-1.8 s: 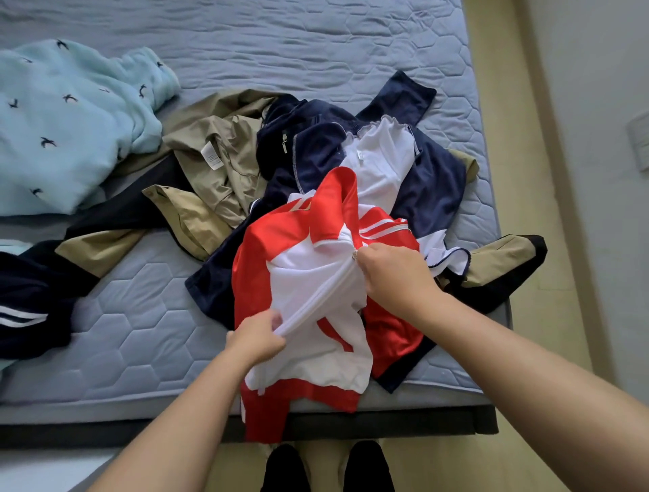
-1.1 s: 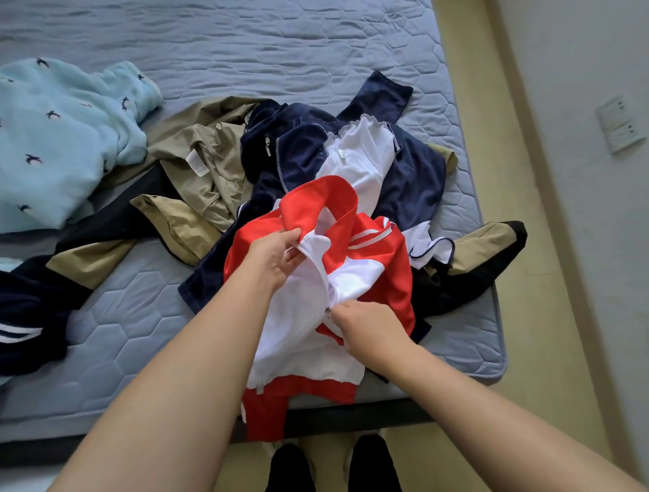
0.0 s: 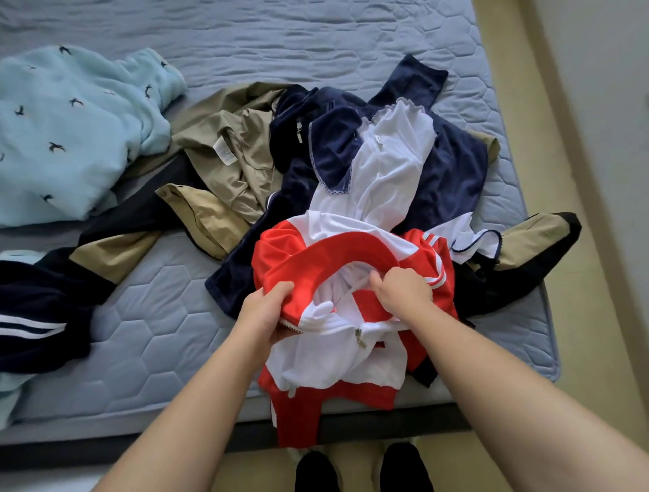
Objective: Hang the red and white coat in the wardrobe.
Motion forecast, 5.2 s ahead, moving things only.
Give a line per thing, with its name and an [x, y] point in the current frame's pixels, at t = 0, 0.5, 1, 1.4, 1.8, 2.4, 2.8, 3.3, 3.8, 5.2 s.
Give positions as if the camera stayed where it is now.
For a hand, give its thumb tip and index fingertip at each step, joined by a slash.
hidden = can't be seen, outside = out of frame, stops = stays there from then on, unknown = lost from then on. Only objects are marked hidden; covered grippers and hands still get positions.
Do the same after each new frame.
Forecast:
red and white jacket: [340, 320] [395, 393] hidden hidden hidden hidden hidden hidden hidden hidden
left hand: [294, 286]/[297, 291] [176, 401]/[206, 401] unknown
right hand: [378, 271]/[385, 290] [557, 308]/[540, 298] unknown

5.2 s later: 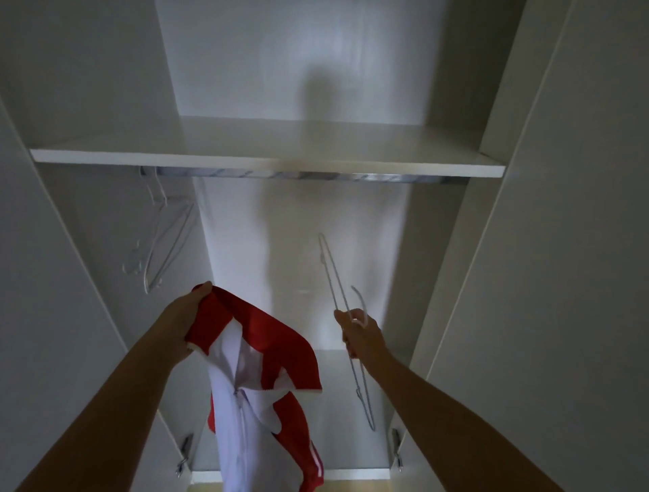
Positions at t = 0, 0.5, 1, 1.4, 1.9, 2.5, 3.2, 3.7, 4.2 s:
red and white jacket: [259, 391] [273, 417] [222, 410] [196, 395] [223, 411] [300, 377] [331, 286] [336, 260] [335, 274]
white wire hanger: [347, 325] [340, 294] [299, 308] [238, 314] [295, 379] [316, 282] [345, 236] [353, 193] [350, 206]
left hand: [215, 285]/[215, 299] [256, 304]/[254, 323] [139, 280]/[155, 303] [97, 256]/[128, 277] [149, 273]/[145, 312] [247, 285]/[246, 278] [318, 245]/[317, 248] [325, 199]/[321, 201] [306, 215]/[307, 216]
right hand: [338, 311]/[341, 327] [377, 286]/[376, 323] [338, 297]/[341, 332] [273, 324]/[288, 361] [283, 374]/[302, 402] [315, 288]/[317, 301] [347, 236]/[356, 255] [353, 189]/[358, 203] [348, 254]/[346, 251]

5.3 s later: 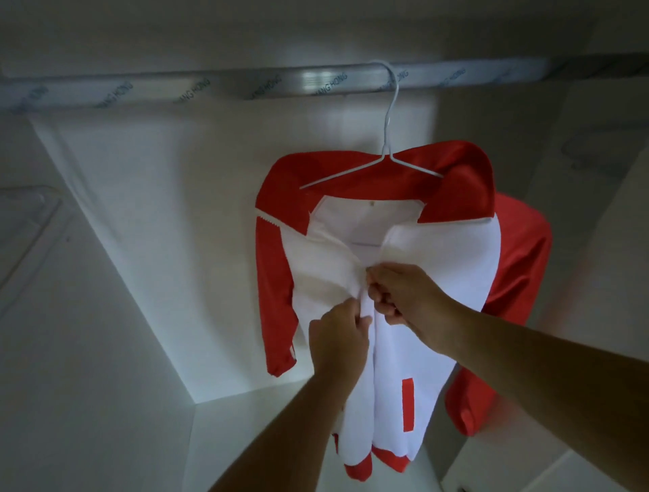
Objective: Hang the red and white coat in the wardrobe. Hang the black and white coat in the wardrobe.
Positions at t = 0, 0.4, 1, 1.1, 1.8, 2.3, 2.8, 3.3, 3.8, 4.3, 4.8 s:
red and white jacket: [385, 299] [384, 306] [380, 276] [384, 272] [440, 279] [437, 267] [632, 319] [632, 319] hidden hidden hidden
white wire hanger: [385, 157] [385, 157] [385, 157] [385, 157] [390, 132] [411, 123] outside hidden hidden hidden hidden
left hand: [373, 308]/[359, 308] [345, 329]/[336, 331] [426, 214]/[400, 196] [403, 230]/[384, 232] [419, 181]/[408, 185] [418, 199]/[400, 190] unknown
right hand: [374, 275]/[370, 289] [373, 202]/[363, 217] [478, 242]/[467, 238] [478, 259]/[469, 252] [524, 251]/[519, 240] [507, 310]/[491, 286] unknown

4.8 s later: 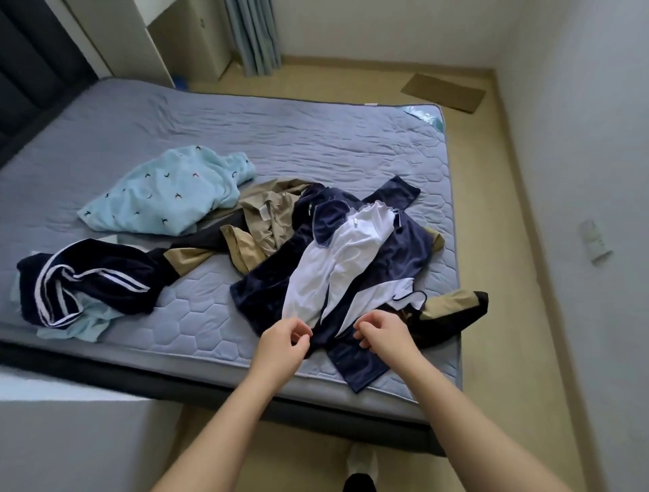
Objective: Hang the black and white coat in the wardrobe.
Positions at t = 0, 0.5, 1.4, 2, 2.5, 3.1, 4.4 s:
dark navy and white jacket: [340, 269] [336, 271] [333, 300] [326, 291] [323, 286] [325, 269] outside
left hand: [306, 337]/[312, 340] [302, 316]/[289, 298] [277, 338]/[279, 342] [282, 309]/[286, 307] [296, 292]/[300, 293] [313, 275]/[314, 277] unknown
right hand: [364, 329]/[354, 332] [350, 317]/[337, 299] [359, 362]/[356, 361] [339, 376]/[338, 365] [333, 327]/[332, 322] [324, 284]/[318, 286] unknown

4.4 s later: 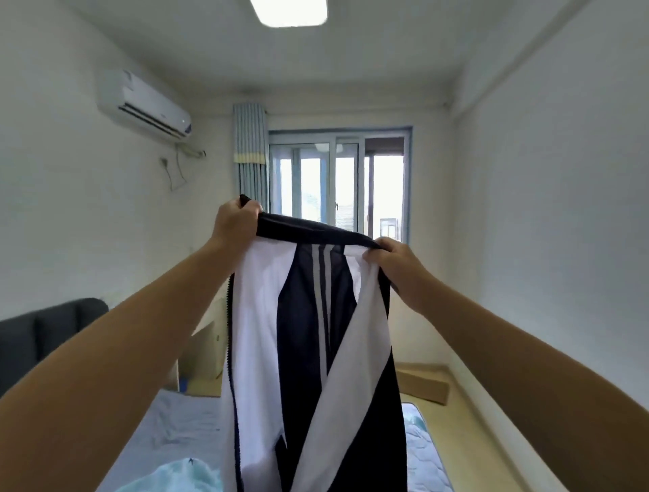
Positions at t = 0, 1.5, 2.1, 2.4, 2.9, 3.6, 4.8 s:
dark navy and white jacket: [309, 355] [335, 317] [341, 317] [332, 321] [358, 289] [344, 305] [355, 330]
left hand: [255, 207]/[259, 214] [219, 190]/[217, 202] [235, 193]/[231, 206] [268, 202]/[262, 200] [347, 216]/[366, 213] [354, 196]/[361, 197] [248, 206]/[263, 207]
right hand: [366, 257]/[362, 258] [428, 210]/[440, 224] [466, 210]/[467, 223] [432, 195]/[431, 201] [355, 167]/[342, 168] [384, 212]/[377, 226] [470, 185]/[452, 195]

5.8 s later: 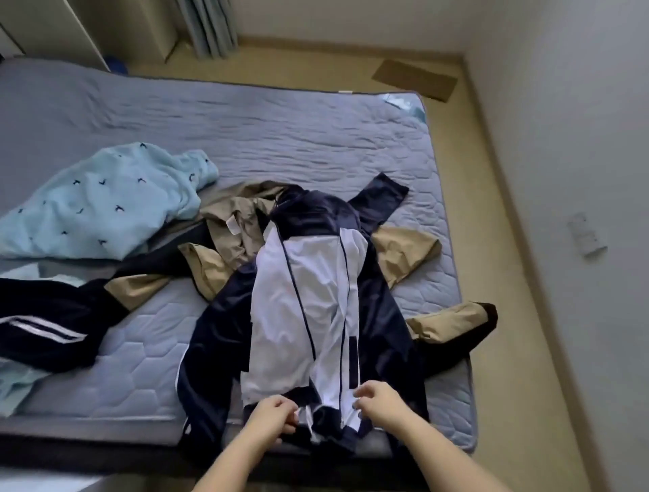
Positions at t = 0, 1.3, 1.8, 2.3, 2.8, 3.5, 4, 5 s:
dark navy and white jacket: [304, 320] [304, 316] [296, 323] [298, 325] [299, 326] [297, 330] stops
left hand: [291, 406]/[297, 411] [302, 390]/[305, 392] [292, 410]/[292, 417] [294, 402]/[304, 412] [292, 409]/[300, 426] [297, 402]/[297, 416] [304, 401]/[302, 414] [302, 418]/[283, 438]
right hand: [361, 406]/[354, 402] [372, 395]/[372, 389] [319, 425]/[324, 426] [309, 427]/[319, 439] [304, 421]/[308, 433] [310, 420]/[318, 433] [313, 417]/[315, 426] [314, 416]/[311, 424]

